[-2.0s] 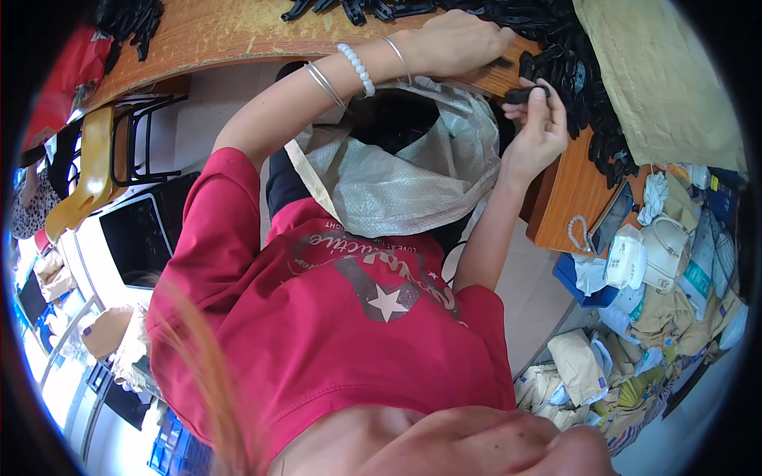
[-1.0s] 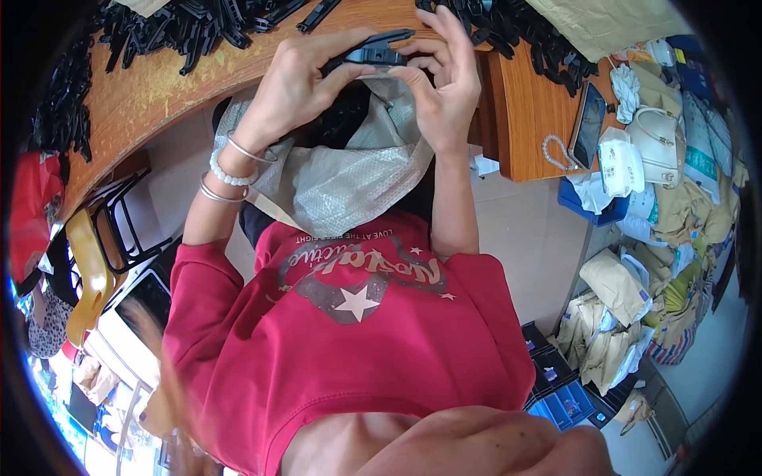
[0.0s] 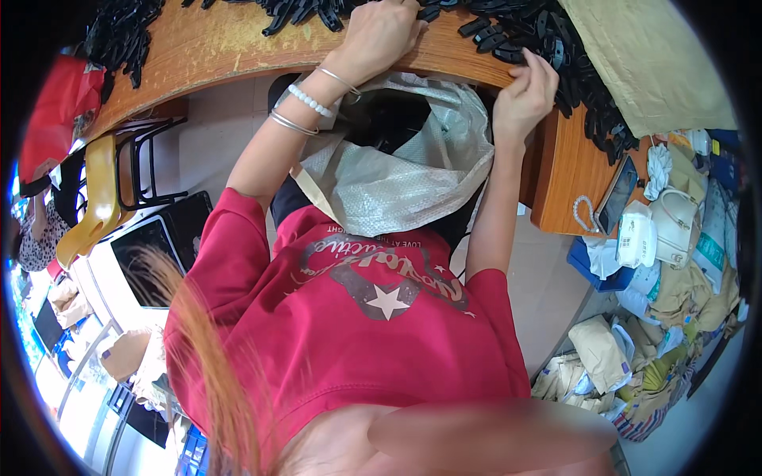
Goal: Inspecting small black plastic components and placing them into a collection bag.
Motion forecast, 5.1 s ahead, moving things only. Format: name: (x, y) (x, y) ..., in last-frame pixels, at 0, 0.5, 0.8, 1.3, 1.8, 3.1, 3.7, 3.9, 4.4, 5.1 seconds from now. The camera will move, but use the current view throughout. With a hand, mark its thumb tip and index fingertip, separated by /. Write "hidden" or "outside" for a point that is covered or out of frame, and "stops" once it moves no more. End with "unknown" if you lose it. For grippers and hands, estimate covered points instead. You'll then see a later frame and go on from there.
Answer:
long black plastic clip base: hidden (445, 44) (430, 58) (466, 63) (457, 70) hidden hidden hidden hidden hidden
short black plastic clip lever: (510, 56) (497, 63) (517, 65) (465, 78) (467, 79) hidden hidden hidden hidden hidden
long black plastic clip base: hidden hidden hidden hidden hidden (435, 79) (415, 74) (439, 70) (439, 78) hidden
short black plastic clip lever: hidden hidden hidden hidden hidden (502, 72) (427, 96) (449, 86) (439, 88) hidden
left hand: (423, 20)/(417, 9) (439, 50)/(431, 43) (434, 46)/(438, 49) (463, 72)/(462, 72) (466, 88)/(470, 68) (438, 69)/(426, 66) (436, 62)/(433, 71) (443, 88)/(446, 75) (435, 100)/(446, 74) outside
right hand: (519, 65)/(522, 53) (487, 65)/(507, 53) (513, 67)/(513, 53) (474, 85)/(480, 70) (483, 80)/(487, 64) (512, 71)/(509, 63) (438, 96)/(441, 89) (449, 86)/(455, 83) (446, 94)/(460, 77) (476, 52)/(484, 38)

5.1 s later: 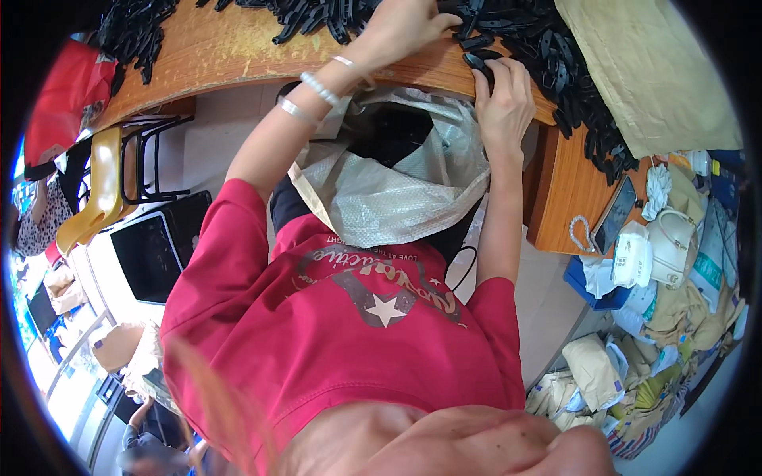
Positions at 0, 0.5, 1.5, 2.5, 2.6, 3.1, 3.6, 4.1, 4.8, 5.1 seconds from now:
short black plastic clip lever: (479, 67) (465, 79) hidden hidden hidden hidden hidden hidden hidden hidden
long black plastic clip base: hidden hidden hidden (453, 63) (449, 69) (439, 79) hidden hidden hidden hidden
short black plastic clip lever: hidden hidden (486, 50) (451, 80) (456, 81) (451, 86) hidden hidden hidden hidden
long black plastic clip base: hidden hidden hidden hidden hidden hidden hidden (422, 49) (443, 66) (454, 66)
short black plastic clip lever: hidden hidden hidden hidden hidden hidden (476, 58) (452, 71) (453, 79) (455, 84)
left hand: (463, 17)/(450, 2) (415, 40)/(400, 42) (425, 96)/(417, 79) (447, 72)/(448, 54) (448, 101)/(449, 70) (452, 107)/(455, 83) (448, 13)/(440, 6) (429, 37)/(435, 42) (447, 93)/(446, 61) (440, 97)/(446, 70)
right hand: (482, 71)/(490, 57) (465, 87)/(469, 77) (480, 74)/(481, 60) (458, 86)/(464, 68) (465, 87)/(474, 72) (460, 90)/(468, 68) (475, 59)/(485, 44) (461, 75)/(455, 62) (459, 85)/(469, 65) (455, 88)/(473, 58)

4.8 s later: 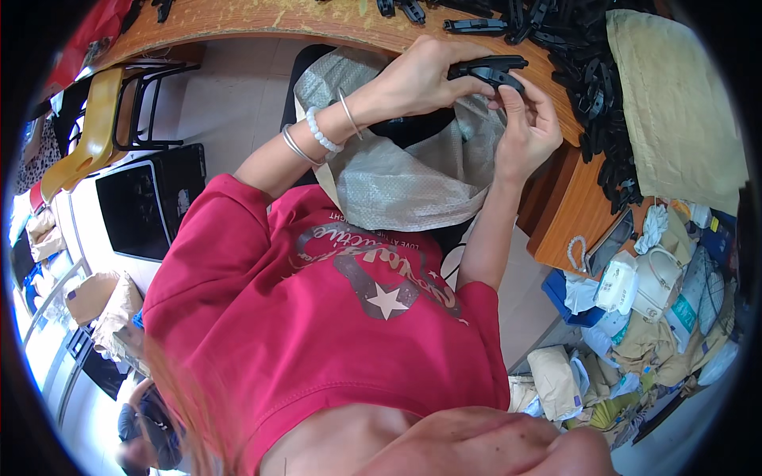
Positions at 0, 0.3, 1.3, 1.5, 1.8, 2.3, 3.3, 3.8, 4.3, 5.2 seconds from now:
long black plastic clip base: (491, 63) (500, 66) (435, 105) hidden hidden hidden hidden hidden hidden hidden
short black plastic clip lever: (495, 79) (496, 84) (442, 112) hidden hidden hidden hidden hidden hidden hidden
long black plastic clip base: (475, 26) (475, 26) (475, 26) (488, 27) (492, 39) (504, 100) (479, 84) hidden hidden hidden
short black plastic clip lever: hidden hidden hidden (587, 157) (595, 171) (512, 115) (490, 96) hidden hidden hidden
long black plastic clip base: hidden hidden hidden hidden hidden hidden hidden (516, 28) (480, 36) (490, 90)
short black plastic clip lever: hidden hidden hidden hidden hidden hidden hidden hidden (592, 103) (504, 100)
left hand: (489, 91)/(494, 59) (479, 93)/(493, 68) (443, 118)/(446, 98) (487, 40)/(483, 21) (504, 49)/(481, 32) (507, 116)/(513, 96) (491, 80)/(485, 84) (501, 18)/(509, 8) (488, 26)/(478, 39) (486, 115)/(494, 89)
right hand: (501, 86)/(515, 69) (495, 88)/(519, 63) (586, 149)/(595, 152) (578, 150)/(587, 154) (587, 161)/(594, 159) (507, 121)/(514, 113) (542, 100)/(551, 94) (563, 74)/(577, 79) (584, 92)/(599, 94) (517, 106)/(548, 85)

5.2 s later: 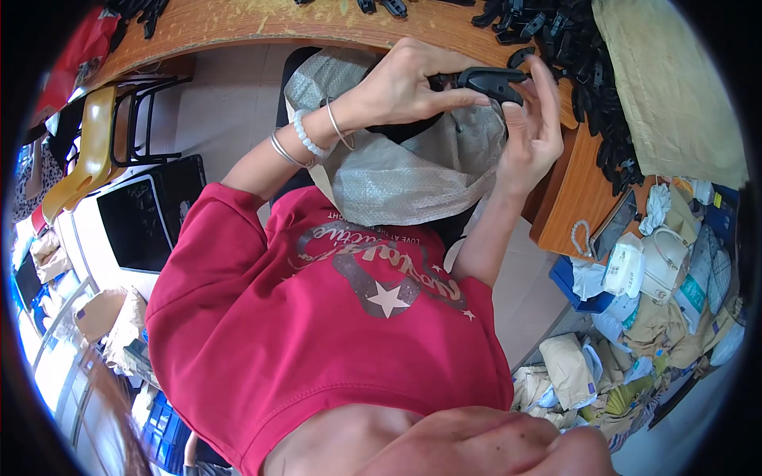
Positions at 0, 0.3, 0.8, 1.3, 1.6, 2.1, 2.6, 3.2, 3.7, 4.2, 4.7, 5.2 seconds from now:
long black plastic clip base: (479, 77) (470, 81) (422, 96) hidden hidden hidden hidden hidden hidden hidden hidden hidden
short black plastic clip lever: (493, 87) (487, 87) (435, 103) hidden hidden hidden hidden hidden hidden hidden hidden hidden
long black plastic clip base: hidden hidden hidden hidden (459, 7) (470, 47) (438, 34) hidden hidden hidden hidden hidden
short black plastic clip lever: (520, 57) (520, 57) (520, 57) (499, 47) (472, 48) (477, 56) (444, 47) hidden hidden hidden hidden hidden
long black plastic clip base: hidden hidden hidden hidden hidden hidden hidden (466, 22) (479, 58) (467, 76) hidden hidden
short black plastic clip lever: hidden hidden hidden hidden hidden hidden (523, 59) (509, 59) (486, 70) (476, 84) hidden hidden
short black plastic clip lever: hidden hidden hidden hidden hidden hidden hidden hidden hidden hidden (532, 52) (509, 49)
left hand: (477, 103)/(483, 76) (473, 101)/(478, 78) (428, 112)/(426, 87) outside outside (470, 68)/(475, 44) (465, 17)/(438, 21) (479, 16)/outside (478, 87)/(483, 56) (470, 102)/(472, 68) (488, 15)/(489, 9) (472, 44)/(456, 29)
right hand: (507, 92)/(536, 68) (495, 95)/(519, 74) (491, 88)/(495, 77) (493, 51)/(496, 33) (481, 58)/(486, 43) (488, 67)/(498, 51) (526, 66)/(531, 57) (517, 71)/(518, 56) (496, 77)/(504, 65) (491, 84)/(500, 69) (535, 68)/(539, 62) (508, 50)/(519, 40)

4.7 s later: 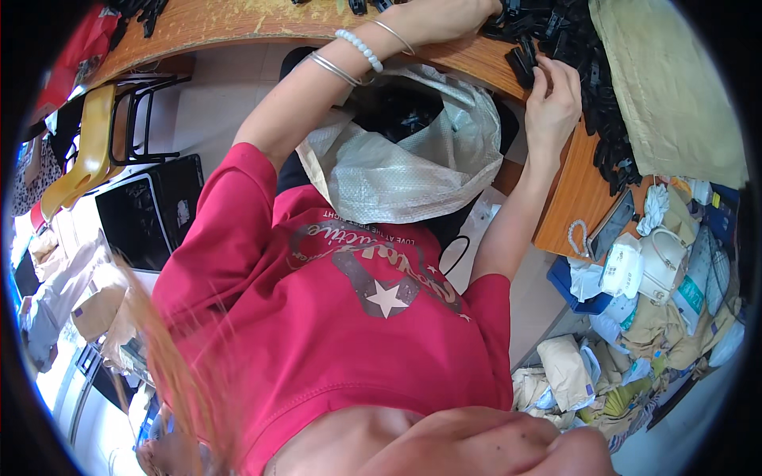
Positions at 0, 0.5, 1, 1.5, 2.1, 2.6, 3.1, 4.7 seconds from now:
long black plastic clip base: hidden (465, 28) (486, 50) (478, 68) (420, 22) hidden hidden hidden
short black plastic clip lever: (530, 52) (506, 49) (487, 69) (477, 77) (426, 25) hidden hidden hidden
long black plastic clip base: hidden hidden hidden hidden hidden (489, 15) (486, 54) (436, 77)
short black plastic clip lever: hidden hidden hidden (494, 49) (498, 53) (502, 74) (501, 73) (441, 83)
left hand: (485, 15)/(487, 9) (469, 44)/(453, 28) (475, 57)/(482, 60) (459, 83)/(479, 55) outside (477, 5)/(470, 6) (483, 72)/(481, 46) (425, 102)/(424, 77)
right hand: (532, 68)/(537, 62) (505, 50)/(516, 40) (494, 72)/(494, 57) (475, 86)/(496, 59) (485, 49)/(510, 44) (509, 71)/(516, 61) (497, 81)/(506, 65) (461, 85)/(456, 70)

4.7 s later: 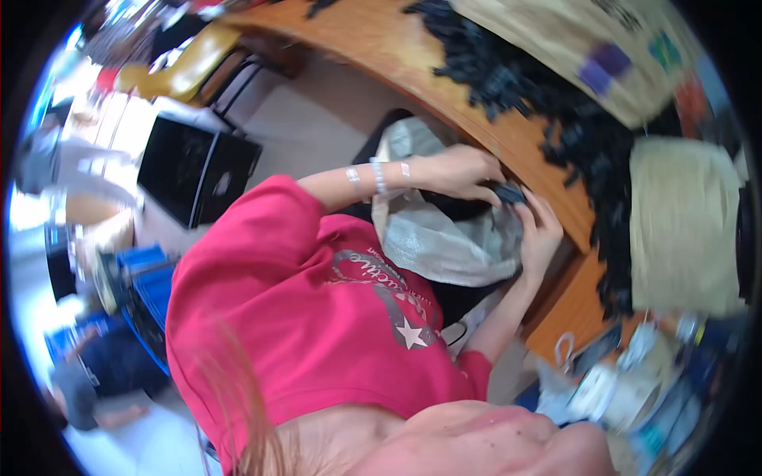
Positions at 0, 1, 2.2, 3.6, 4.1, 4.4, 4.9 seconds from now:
short black plastic clip lever: hidden (579, 186) (585, 196) (529, 198) hidden hidden hidden
short black plastic clip lever: hidden hidden hidden hidden hidden (563, 182) (549, 189)
left hand: (491, 205)/(498, 187) (532, 150)/(534, 149) (529, 103)/(504, 94) (514, 205)/(530, 189) (512, 171)/(509, 156) (531, 119)/(529, 116) (552, 161)/(548, 160)
right hand: (521, 204)/(523, 192) (533, 187)/(539, 176) (575, 185)/(592, 200) (523, 209)/(542, 195) (557, 172)/(567, 170) (552, 174)/(569, 181) (554, 194)/(561, 185)

